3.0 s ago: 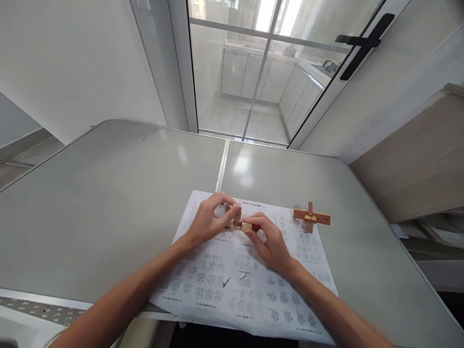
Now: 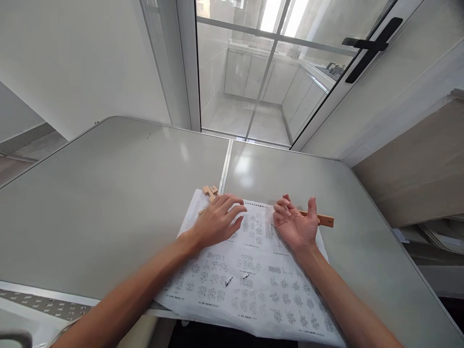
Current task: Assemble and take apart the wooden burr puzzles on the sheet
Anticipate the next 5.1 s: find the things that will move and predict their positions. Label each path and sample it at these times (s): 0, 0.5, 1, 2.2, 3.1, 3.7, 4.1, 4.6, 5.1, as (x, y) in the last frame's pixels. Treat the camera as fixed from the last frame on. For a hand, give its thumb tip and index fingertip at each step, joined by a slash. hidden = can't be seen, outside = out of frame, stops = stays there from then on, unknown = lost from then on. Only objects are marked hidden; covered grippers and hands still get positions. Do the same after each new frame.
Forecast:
brown wooden slat with side notch: (316, 218) (316, 218) (316, 218) (329, 209) (300, 194) (259, 226) (255, 219) (250, 217) (255, 220)
brown wooden slat with side notch: (324, 220) (324, 220) (324, 220) (333, 205) (301, 197) (260, 223) (254, 225) (251, 224) (248, 225)
brown wooden slat with closed slot: hidden hidden hidden hidden hidden (252, 222) (243, 220) (240, 220) (239, 221)
left hand: (240, 216)/(247, 215) (241, 218)/(247, 219) (240, 218)/(247, 219) (240, 219)/(245, 220) (241, 222)/(247, 223) (255, 250)/(257, 212) (252, 243)/(254, 206) (250, 241)/(253, 205) (253, 245)/(252, 207)
right hand: (315, 194)/(288, 199) (314, 195)/(291, 200) (335, 203)/(301, 204) (350, 207)/(327, 204) (287, 201)/(295, 215) (258, 233)/(266, 238) (257, 228)/(253, 227) (260, 221)/(253, 220) (261, 223)/(253, 223)

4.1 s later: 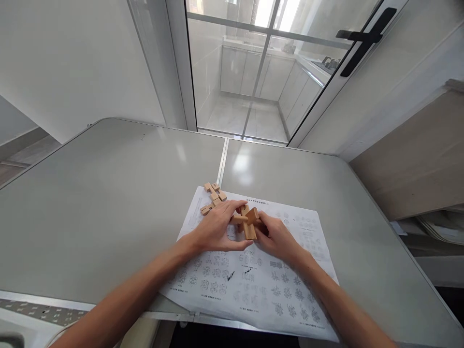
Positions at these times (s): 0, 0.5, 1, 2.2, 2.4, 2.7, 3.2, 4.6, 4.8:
brown wooden slat with side notch: (251, 218) (246, 217) (251, 219) (246, 230) (251, 224) (258, 213) (248, 225) (247, 215) (247, 215)
brown wooden slat with side notch: (249, 225) (247, 224) (245, 224) (246, 218) (244, 218) (239, 211) (237, 207) (241, 215) (241, 216)
brown wooden slat with closed slot: (240, 219) (237, 220) (236, 221) (255, 226) (246, 224) (243, 216) (239, 210) (245, 227) (245, 227)
left hand: (249, 242)/(250, 205) (248, 240)/(249, 205) (251, 244)/(248, 207) (247, 234)/(253, 208) (245, 228)/(251, 204) (242, 223)/(244, 198) (243, 221)/(237, 192) (250, 234)/(248, 200) (250, 233)/(250, 201)
right hand: (254, 227)/(251, 226) (257, 219)/(251, 219) (258, 222)/(251, 222) (247, 242)/(247, 207) (251, 236)/(253, 204) (262, 221)/(263, 200) (250, 232)/(248, 212) (259, 225)/(253, 229) (258, 225)/(252, 230)

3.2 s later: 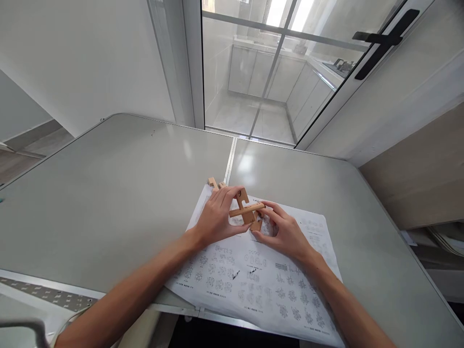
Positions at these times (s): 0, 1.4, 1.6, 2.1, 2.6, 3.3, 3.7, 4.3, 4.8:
small pale wooden burr puzzle: (215, 184) (215, 184) (215, 184) (215, 184) (215, 184) (215, 184) (215, 184) (215, 184) (225, 186)
brown wooden slat with side notch: (257, 223) (260, 212) (260, 212) (260, 212) (260, 212) (260, 212) (260, 212) (246, 217) (228, 211)
brown wooden slat with side notch: (245, 206) (249, 214) (249, 214) (254, 221) (249, 208) (247, 210) (244, 209) (237, 215) (224, 203)
brown wooden slat with closed slot: (246, 209) (253, 225) (253, 226) (267, 229) (281, 222) (268, 223) (265, 223) (253, 224) (233, 220)
left hand: (250, 220)/(246, 190) (257, 233)/(257, 199) (257, 232)/(258, 200) (251, 226)/(251, 215) (244, 212)/(238, 216) (243, 215)/(234, 218) (242, 211)/(241, 205) (235, 204)/(240, 203) (212, 182)/(220, 181)
right hand: (256, 232)/(255, 211) (267, 225)/(260, 228) (266, 225)/(259, 229) (276, 217)/(268, 224) (289, 208)/(286, 223) (269, 208)/(269, 210) (267, 210)/(265, 208) (259, 216)/(255, 211) (255, 228)/(241, 223)

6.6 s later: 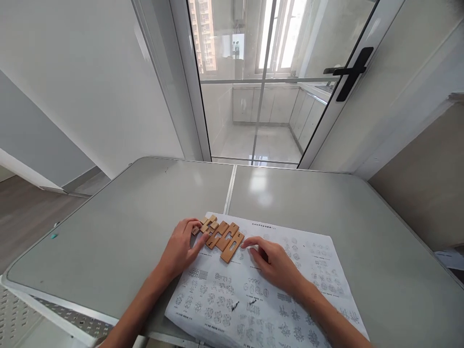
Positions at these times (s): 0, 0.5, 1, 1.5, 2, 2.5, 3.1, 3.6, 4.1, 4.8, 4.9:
small pale wooden burr puzzle: (207, 226) (205, 228) (206, 227) (205, 230) (201, 232) (201, 231) (202, 231) (199, 228) (238, 227) (270, 238) (266, 243)
brown wooden slat with side notch: (227, 237) (227, 237) (227, 237) (227, 237) (227, 237) (227, 237) (227, 237) (227, 237) (232, 237) (240, 237) (236, 233)
brown wooden slat with side notch: (217, 235) (217, 235) (217, 235) (217, 235) (217, 235) (217, 235) (217, 235) (217, 235) (212, 235) (207, 235) (205, 232)
left hand: (206, 234)/(203, 227) (205, 238)/(199, 223) (204, 238)/(204, 224) (203, 239)/(200, 231) (202, 241)/(197, 228) (201, 237)/(196, 228) (205, 240)/(198, 222) (201, 237)/(194, 221) (239, 239)/(233, 215) (252, 241)/(253, 214) (246, 235)/(248, 211)
right hand: (253, 250)/(243, 248) (253, 251)/(244, 249) (254, 252)/(244, 249) (253, 250)/(244, 249) (253, 251)/(244, 249) (253, 251)/(244, 249) (253, 252)/(245, 250) (253, 252)/(245, 250) (262, 235)/(253, 229) (273, 225)/(269, 228) (267, 230)/(265, 231)

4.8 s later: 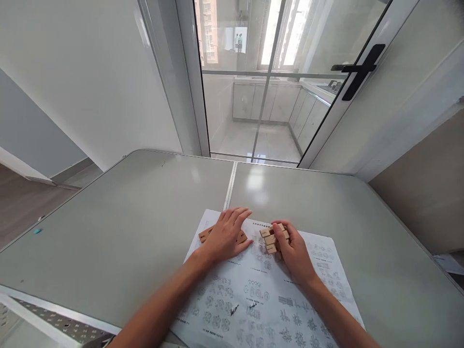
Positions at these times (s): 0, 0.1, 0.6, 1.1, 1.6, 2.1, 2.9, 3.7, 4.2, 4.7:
small pale wooden burr puzzle: (273, 239) (268, 243) (261, 250) (265, 252) (265, 249) (263, 245) (261, 238) (254, 222) (264, 227) (262, 231)
brown wooden slat with side notch: (241, 237) (236, 233) (228, 233) (215, 234) stops
brown wooden slat with side notch: (206, 234) (204, 231) (203, 223) stops
left hand: (252, 241)/(255, 213) (246, 235)/(250, 210) (245, 227)/(249, 221) (260, 249)/(260, 245) (255, 247)/(254, 241) (254, 244)/(247, 239) (255, 229)/(251, 237) (243, 212)/(248, 222) (261, 231)/(264, 229) (268, 247)/(266, 220)
right hand: (275, 226)/(270, 228) (269, 230)/(266, 231) (262, 238)/(258, 231) (266, 235)/(262, 231) (277, 249)/(278, 246) (275, 257)/(275, 252) (264, 239)/(264, 229) (266, 232)/(265, 230) (269, 233)/(267, 228) (271, 233)/(268, 227)

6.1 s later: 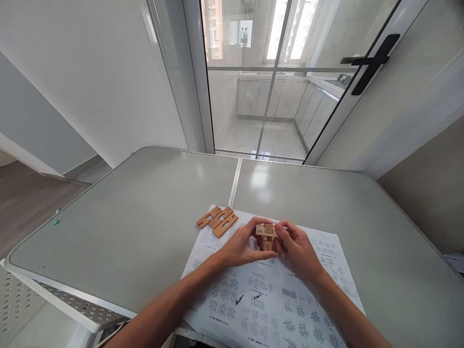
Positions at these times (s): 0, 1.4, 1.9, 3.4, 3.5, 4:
small pale wooden burr puzzle: (266, 236) (257, 222) (255, 220) (272, 248) (270, 242) (263, 230)
left hand: (278, 258)/(273, 226) (272, 236)/(261, 214) (270, 233)/(257, 210) (276, 261)/(281, 236) (276, 257)/(276, 228) (277, 250)/(268, 221)
right hand: (277, 224)/(276, 239) (300, 220)/(284, 239) (280, 229)/(272, 232) (274, 242)/(285, 265) (277, 236)/(285, 263) (274, 228)/(271, 224)

